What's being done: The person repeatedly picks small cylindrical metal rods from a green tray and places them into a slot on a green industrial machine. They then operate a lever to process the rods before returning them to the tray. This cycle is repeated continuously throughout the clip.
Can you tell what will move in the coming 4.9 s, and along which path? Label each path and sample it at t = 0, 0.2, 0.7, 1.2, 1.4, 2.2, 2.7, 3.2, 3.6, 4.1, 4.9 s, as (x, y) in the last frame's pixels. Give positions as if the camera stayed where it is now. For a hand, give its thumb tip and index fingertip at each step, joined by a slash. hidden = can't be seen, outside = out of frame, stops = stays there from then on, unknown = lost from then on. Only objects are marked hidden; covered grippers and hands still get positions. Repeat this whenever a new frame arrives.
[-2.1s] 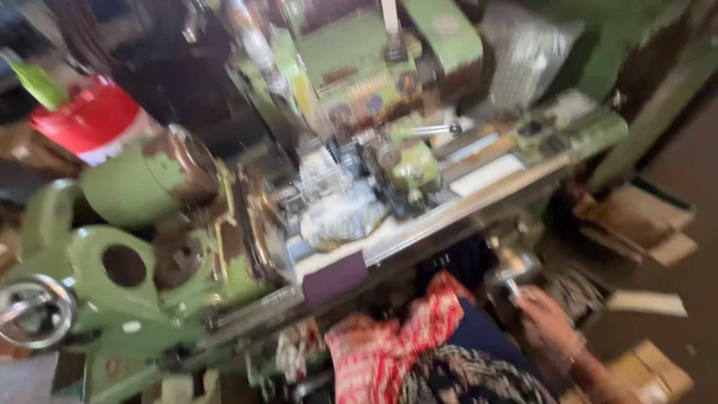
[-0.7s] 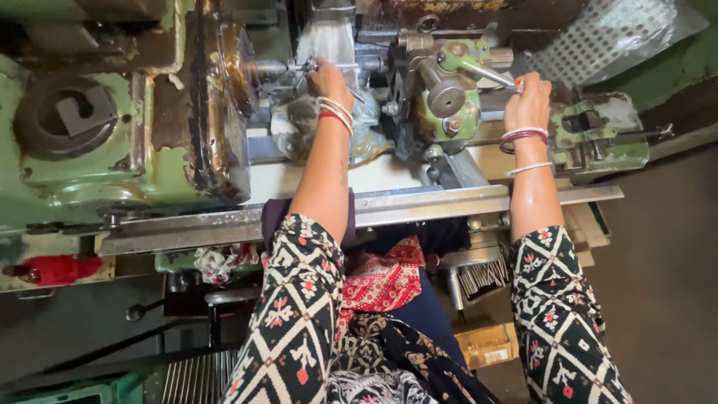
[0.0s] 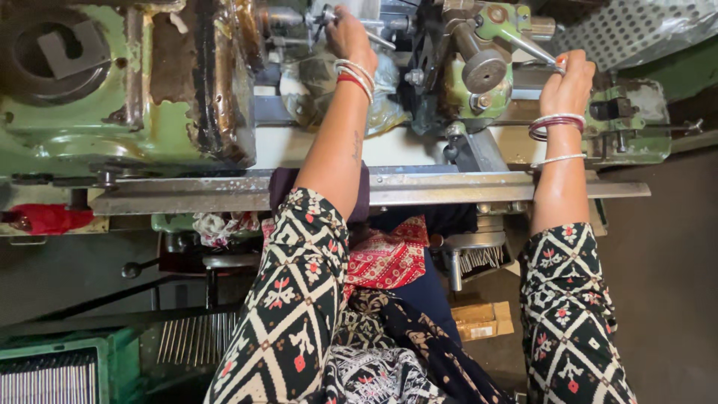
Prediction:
tailstock lever with black knob: (530, 48) (529, 47) (526, 45) (525, 51) (521, 53) (542, 38) (533, 45) (539, 59) stops
cylindrical steel rod: (375, 24) (375, 24) (372, 22) (370, 21) (370, 20) (367, 50) hidden hidden hidden hidden hidden
cylindrical steel rod: (379, 40) (378, 42) (363, 27) (365, 41) (368, 41) (356, 27) (358, 24) (360, 20) (355, 22) (355, 22) hidden
round metal drive clamp: (311, 20) (311, 20) hidden hidden hidden hidden hidden hidden hidden (125, 146) (199, 303)
round metal drive clamp: (328, 15) (327, 9) (316, 7) (319, 5) (318, 9) (315, 20) (313, 20) (312, 20) (316, 20) (316, 20) hidden
right hand: (564, 68)/(564, 51) (566, 64)/(565, 51) (554, 65)/(552, 65) (551, 71)/(548, 73) (551, 78)/(552, 73) (572, 52)/(570, 41) (563, 65)/(561, 58) (625, 99)/(637, 71) (614, 206)/(632, 191) (495, 219)/(494, 213) (219, 285)/(229, 288)

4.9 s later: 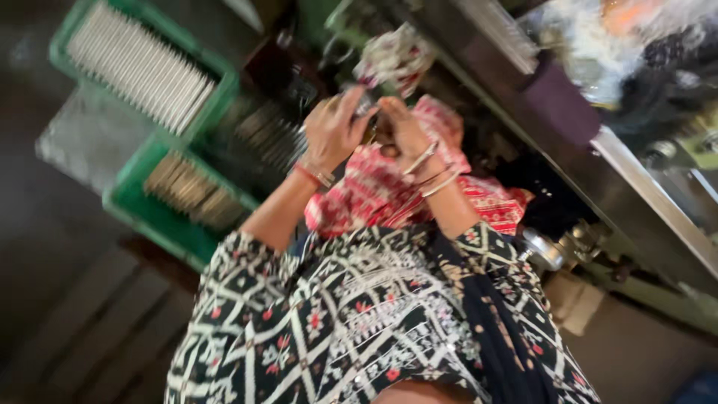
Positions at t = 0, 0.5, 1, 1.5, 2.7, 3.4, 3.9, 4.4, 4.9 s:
cylindrical steel rod: hidden hidden hidden hidden (418, 108) (461, 150) (431, 140) (327, 63) (358, 68)
round metal drive clamp: (363, 103) (365, 106) (425, 102) (442, 98) (422, 104) (449, 147) (432, 142) (327, 63) (358, 68)
small metal hex key: hidden hidden (430, 139) hidden (430, 135) (455, 161) (473, 179) (582, 216) (603, 224)
left hand: (372, 112)/(361, 91) (376, 103)/(363, 100) (280, 114)/(282, 105) unknown
right hand: (383, 104)/(384, 114) (388, 106)/(386, 110) (437, 113)/(436, 125) (448, 110)/(447, 116) (434, 117)/(426, 129) (453, 152)/(445, 174) (485, 178)/(476, 184) (578, 214)/(571, 212) (601, 221)/(592, 218)

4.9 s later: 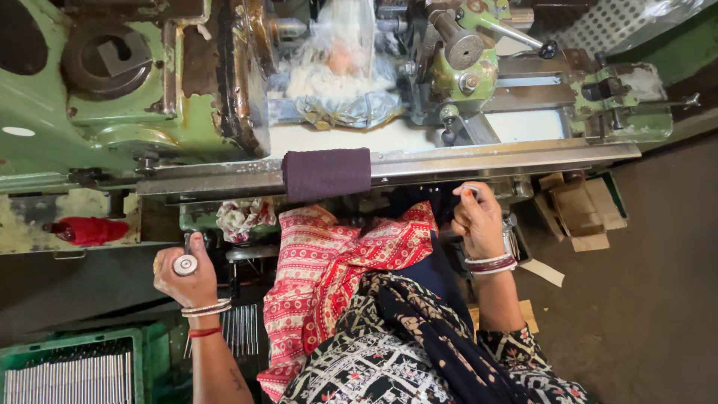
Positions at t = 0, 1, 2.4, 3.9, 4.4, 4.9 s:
tailstock lever with black knob: (516, 36) (516, 36) (510, 25) (517, 21) (504, 31) (523, 28)
cylindrical steel rod: hidden hidden (371, 23) (362, 45) (357, 42) hidden
cylindrical steel rod: (185, 265) (356, 33) (377, 43) (357, 32) (353, 25) (351, 23)
round metal drive clamp: (185, 265) outside (334, 8) (321, 20) stops
small metal hex key: (471, 191) (597, 2) hidden hidden hidden hidden
left hand: (197, 233)/(188, 261) outside outside/(342, 8) (318, 6)/(332, 8) outside/(326, 0) (365, 5)/(361, 8)
right hand: (467, 191)/(460, 193) (591, 12)/outside (543, 48)/(541, 34) (546, 30)/(546, 27) (531, 59)/(535, 47) (680, 116)/(709, 92)

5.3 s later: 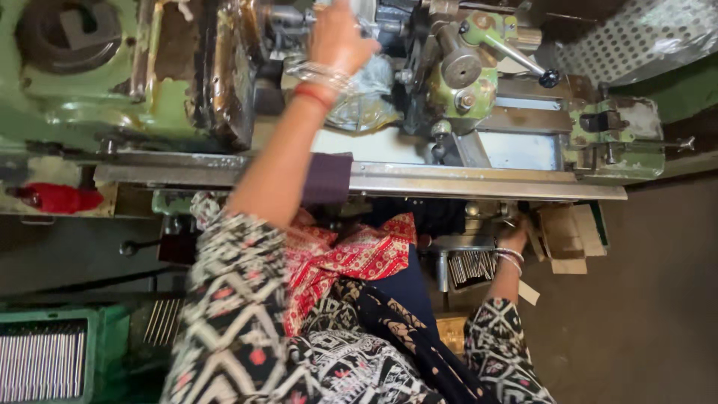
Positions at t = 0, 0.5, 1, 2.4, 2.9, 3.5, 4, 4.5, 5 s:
cylindrical steel rod: hidden hidden hidden hidden hidden (244, 239) (267, 221) (228, 246) (209, 248)
round metal drive clamp: hidden (130, 254) (196, 260) (258, 210) (247, 227) (257, 219) (269, 220) (293, 267) (210, 246)
small metal hex key: hidden hidden (207, 250) (298, 247) hidden hidden (291, 213) (324, 222) (354, 229)
left hand: (369, 44)/(343, 9) (138, 242)/(119, 250) (199, 267)/(171, 262) outside (175, 403)/outside (243, 249)/(231, 226) (273, 225)/(267, 213) (304, 258)/(291, 258) (234, 231)/(212, 251)
right hand: (506, 218)/(520, 204) (331, 238)/(328, 243) (208, 245)/(215, 253) (272, 216)/(275, 221) (260, 233)/(269, 236) (272, 225)/(273, 230) (296, 212)/(292, 214) (298, 261)/(310, 277) (356, 225)/(355, 234)

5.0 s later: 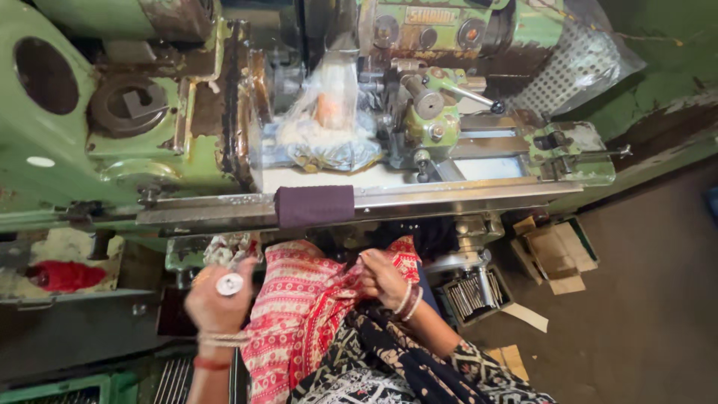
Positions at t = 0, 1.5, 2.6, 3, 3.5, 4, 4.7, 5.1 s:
cylindrical steel rod: hidden hidden (355, 84) (355, 84) (355, 84) (355, 84) (352, 106) (347, 100)
cylindrical steel rod: (230, 284) (313, 88) (358, 86) (356, 86) (356, 85) (355, 84) (345, 81) (342, 74)
round metal drive clamp: (230, 284) (291, 142) (319, 79) (319, 78) (319, 76) (319, 76) (312, 87) (310, 86)
small metal hex key: (363, 258) (532, 114) hidden hidden hidden hidden hidden hidden
left hand: (254, 264)/(233, 287) (330, 117)/(311, 130) (321, 63)/(328, 74) (322, 64)/(327, 73) (321, 62)/(327, 73) (321, 61)/(325, 69) (314, 70)/(324, 82) (306, 65)/(318, 68)
right hand: (365, 254)/(366, 263) (518, 117)/(520, 120) (500, 113)/(495, 99) (500, 111)/(497, 98) (502, 110)/(498, 97) (501, 109)/(497, 98) (500, 100)/(502, 96) (499, 102)/(498, 101)

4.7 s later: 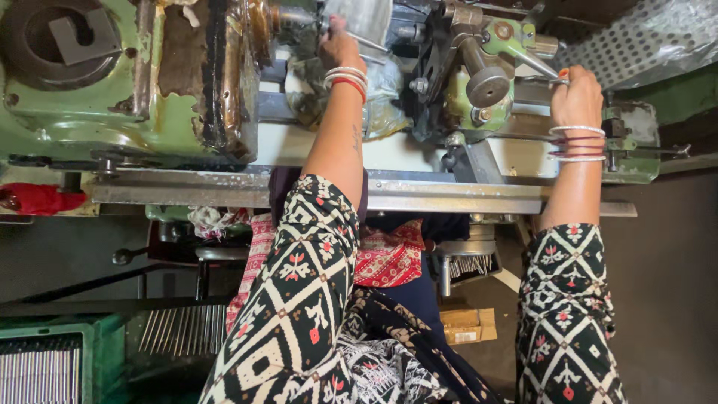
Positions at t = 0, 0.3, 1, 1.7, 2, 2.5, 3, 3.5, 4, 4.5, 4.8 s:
tailstock lever with black knob: (535, 63) (534, 64) (523, 76) (541, 72) (541, 72) hidden hidden hidden hidden hidden hidden
cylindrical steel rod: (371, 58) (367, 49) (364, 49) (277, 149) (241, 190) (170, 272) (189, 313) hidden hidden hidden hidden
round metal drive clamp: hidden hidden hidden hidden hidden (162, 279) (214, 275) (195, 284) (256, 231) (260, 224) (264, 227)
small metal hex key: hidden hidden hidden hidden hidden hidden (236, 256) (259, 241) (280, 227) (280, 222) (285, 224)
left hand: (328, 1)/(339, 18) outside outside (401, 56)/(377, 41) (379, 58)/(351, 31) (175, 266)/(157, 268) (227, 271)/(196, 266) (203, 278)/(201, 271) unknown
right hand: (561, 79)/(565, 74) (559, 83)/(558, 79) (544, 107)/(542, 96) (586, 216)/(602, 212) (534, 218)/(535, 207) (295, 259)/(293, 257) (238, 250)/(239, 257) (226, 262)/(222, 261) (279, 232)/(280, 229) (285, 224)/(286, 226) (289, 226)/(290, 225)

